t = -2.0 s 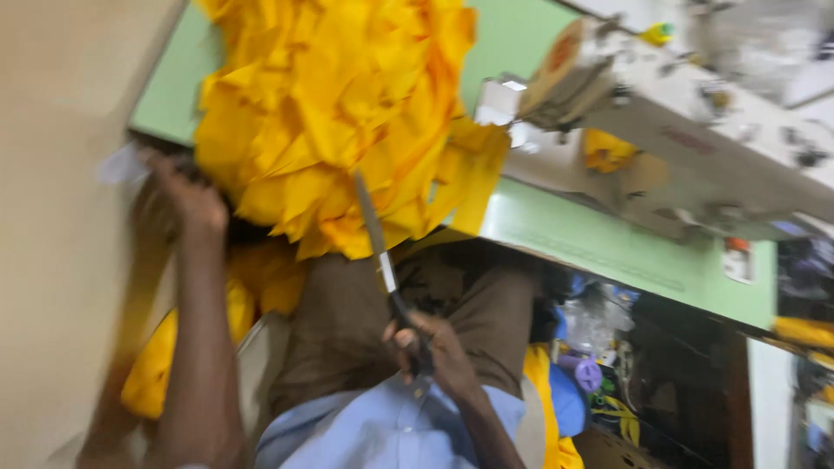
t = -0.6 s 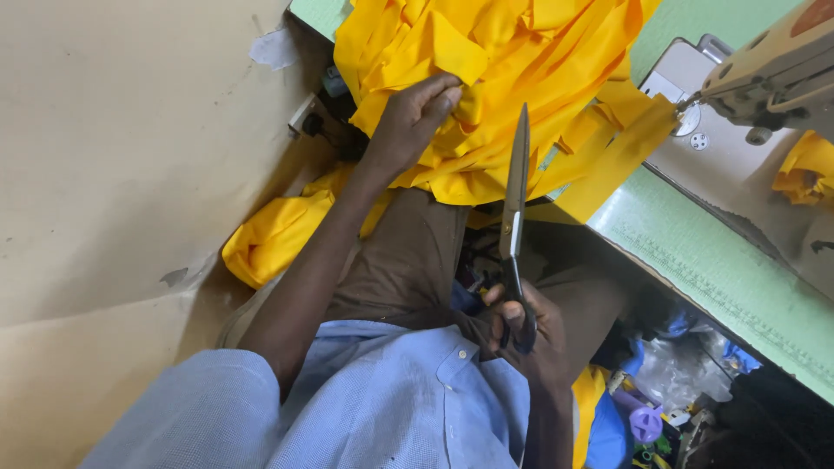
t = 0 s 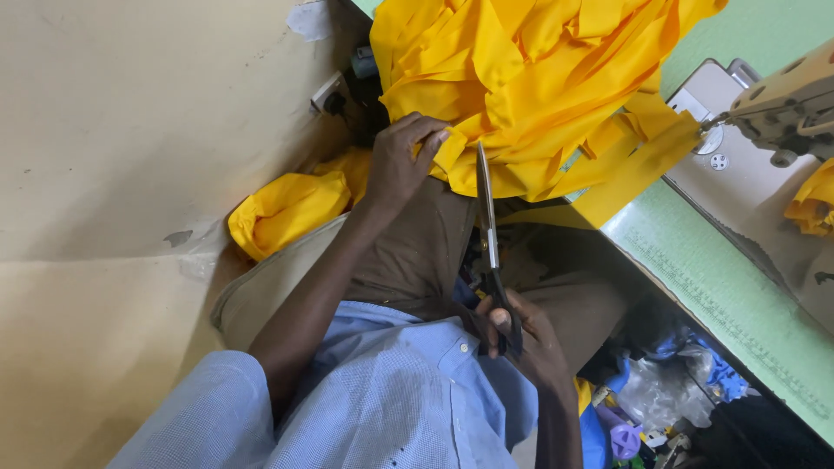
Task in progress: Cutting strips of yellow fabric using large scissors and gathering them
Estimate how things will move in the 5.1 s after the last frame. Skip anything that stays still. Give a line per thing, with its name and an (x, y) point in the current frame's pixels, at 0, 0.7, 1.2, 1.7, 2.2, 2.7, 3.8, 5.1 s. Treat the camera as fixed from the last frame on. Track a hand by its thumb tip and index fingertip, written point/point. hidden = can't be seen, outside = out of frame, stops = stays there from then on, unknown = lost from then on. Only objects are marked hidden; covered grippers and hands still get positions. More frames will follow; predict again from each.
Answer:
large black-handled scissors: (491, 254) (491, 219) (546, 231) (477, 218) (472, 181) (460, 169) (482, 153) (445, 169)
pile of yellow fabric strips: (528, 85) (533, 75) (536, 76) (529, 73) (535, 62) (531, 58) stops
left hand: (446, 127)/(456, 130) (419, 111)/(432, 105) (521, 23)/(529, 22) (454, 73)/(459, 71) (433, 72)/(441, 45) (417, 70)/(425, 40) (407, 55)/(420, 67) (408, 83)/(404, 93)
right hand: (493, 306)/(478, 309) (491, 274)/(476, 277) (540, 300)/(510, 293) (484, 280)/(462, 284) (474, 248)/(467, 253) (465, 228)/(460, 237) (486, 213)/(472, 223) (455, 237)/(442, 240)

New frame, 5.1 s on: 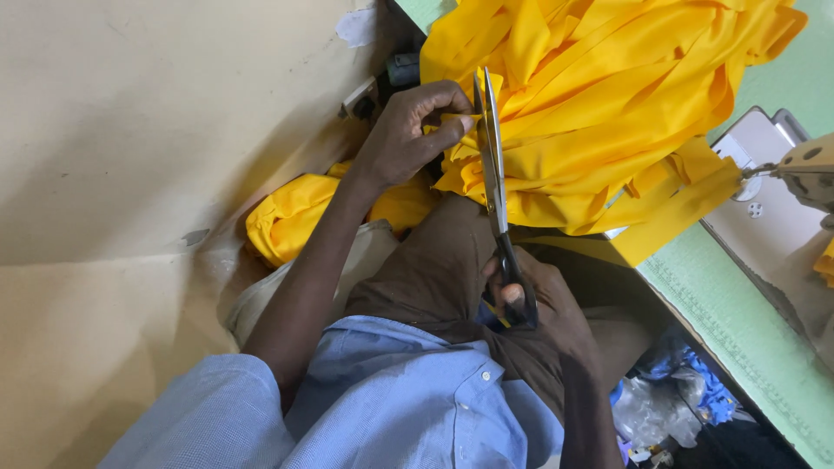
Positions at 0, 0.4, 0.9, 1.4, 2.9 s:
large black-handled scissors: (498, 211) (504, 232) (589, 254) (496, 236) (515, 234)
pile of yellow fabric strips: (593, 104) (595, 106) (618, 94) (601, 103) (607, 105)
left hand: (468, 121)/(461, 129) (464, 92)/(467, 91) (535, 31)/(544, 25) (451, 79)/(439, 38) (500, 44)/(497, 52)
right hand: (510, 287)/(484, 279) (520, 310)/(488, 302) (589, 332)/(536, 309) (515, 319)/(475, 308) (522, 311)/(487, 299)

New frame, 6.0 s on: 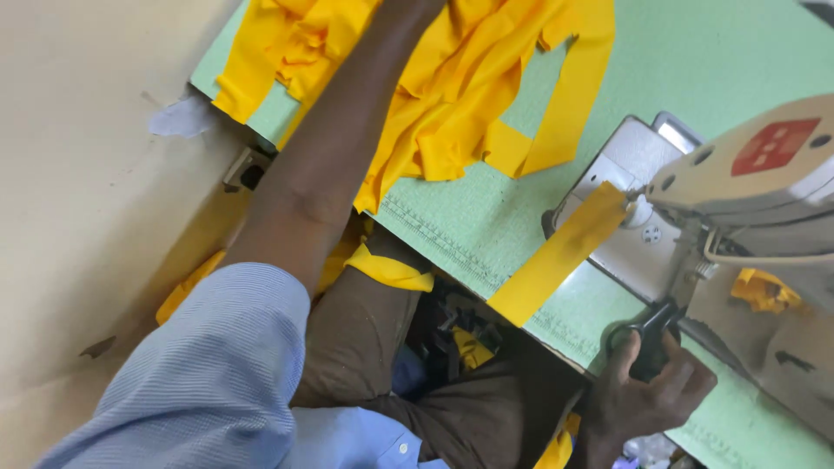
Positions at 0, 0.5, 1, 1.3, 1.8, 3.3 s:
large black-handled scissors: (675, 293) (659, 297) (689, 333) (685, 341) stops
pile of yellow fabric strips: hidden (404, 57) (375, 131) (349, 195) stops
long yellow fabric strip: (541, 278) (541, 278) (541, 278) (541, 278) (468, 382) (470, 442)
right hand: (637, 333)/(665, 337) (620, 344)/(651, 349) (669, 382)/(701, 388) (517, 366)/(525, 354) (458, 355)/(458, 354) (521, 412)/(532, 369)

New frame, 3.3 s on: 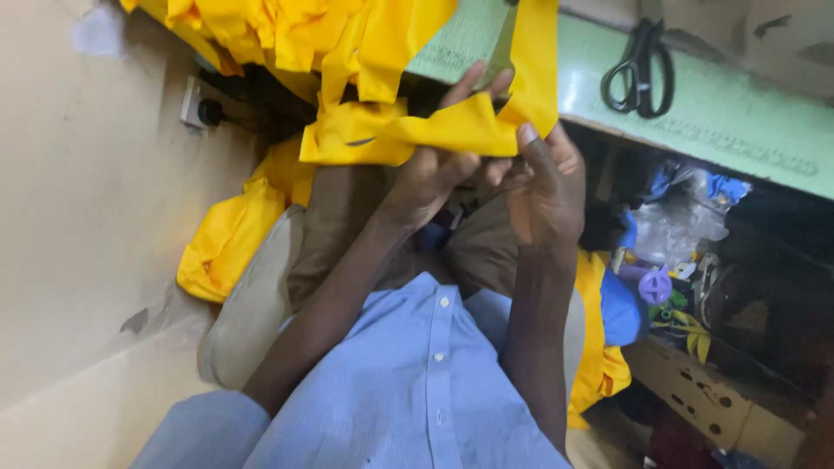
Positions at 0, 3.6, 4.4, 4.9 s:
long yellow fabric strip: (476, 128) (448, 137) (361, 167) (352, 177)
left hand: (492, 149)/(488, 70) (364, 115)/(385, 82) (144, 107)/(162, 48) (231, 90)/(253, 44)

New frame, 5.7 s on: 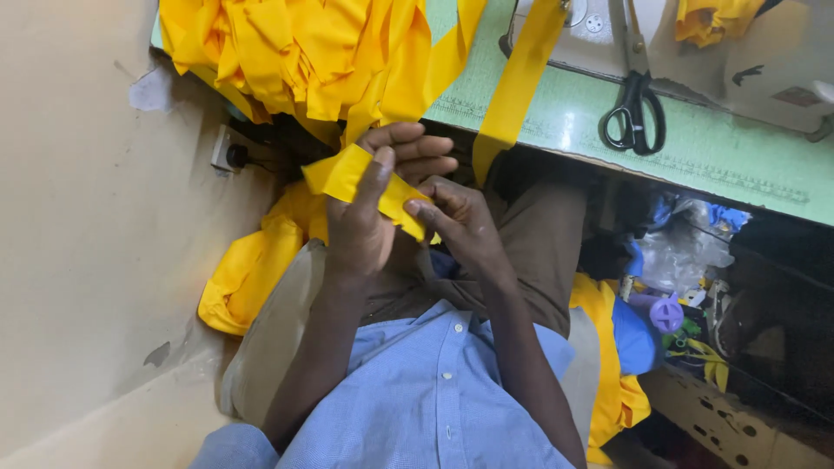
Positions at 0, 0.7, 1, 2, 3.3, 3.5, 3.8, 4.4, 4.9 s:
long yellow fabric strip: (397, 198) (391, 175) (394, 171) (377, 192) (391, 163) (355, 181) (387, 163) (357, 188) (328, 185)
left hand: (383, 152)/(409, 128) (358, 128)/(387, 99) (349, 121)/(374, 90) (317, 157)/(309, 107) (364, 165)/(424, 130) (230, 140)/(280, 80) (385, 172)/(433, 136) (239, 145)/(257, 93) (205, 154)/(259, 87)
right hand: (409, 209)/(412, 207) (419, 217)/(424, 182) (443, 216)/(451, 201) (461, 220)/(461, 226) (409, 219)/(412, 204) (450, 219)/(455, 231) (416, 223)/(416, 211) (459, 226)/(461, 230) (441, 226)/(444, 234)

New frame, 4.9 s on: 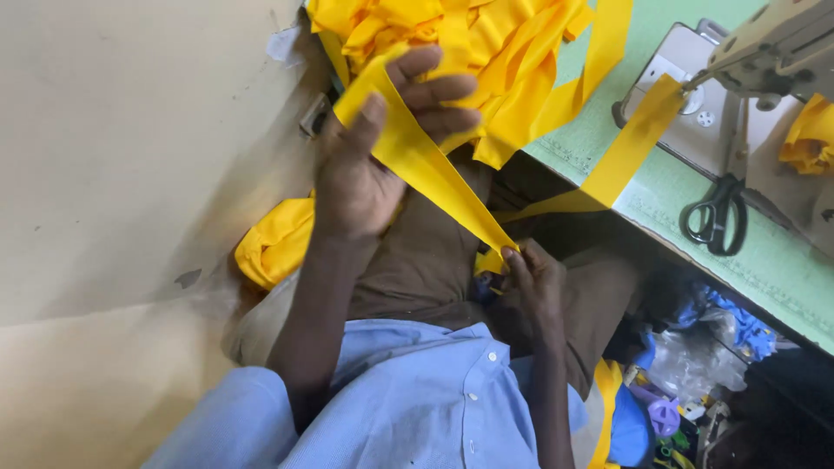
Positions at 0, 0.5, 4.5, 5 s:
long yellow fabric strip: (437, 176) (475, 180) (420, 177) (408, 175)
left hand: (393, 112)/(450, 71) (519, 249)/(569, 233) (410, 103)/(467, 91) (385, 60)/(422, 60)
right hand: (505, 250)/(505, 259) (520, 281)/(519, 276) (496, 214)/(492, 178) (493, 247)/(502, 216)

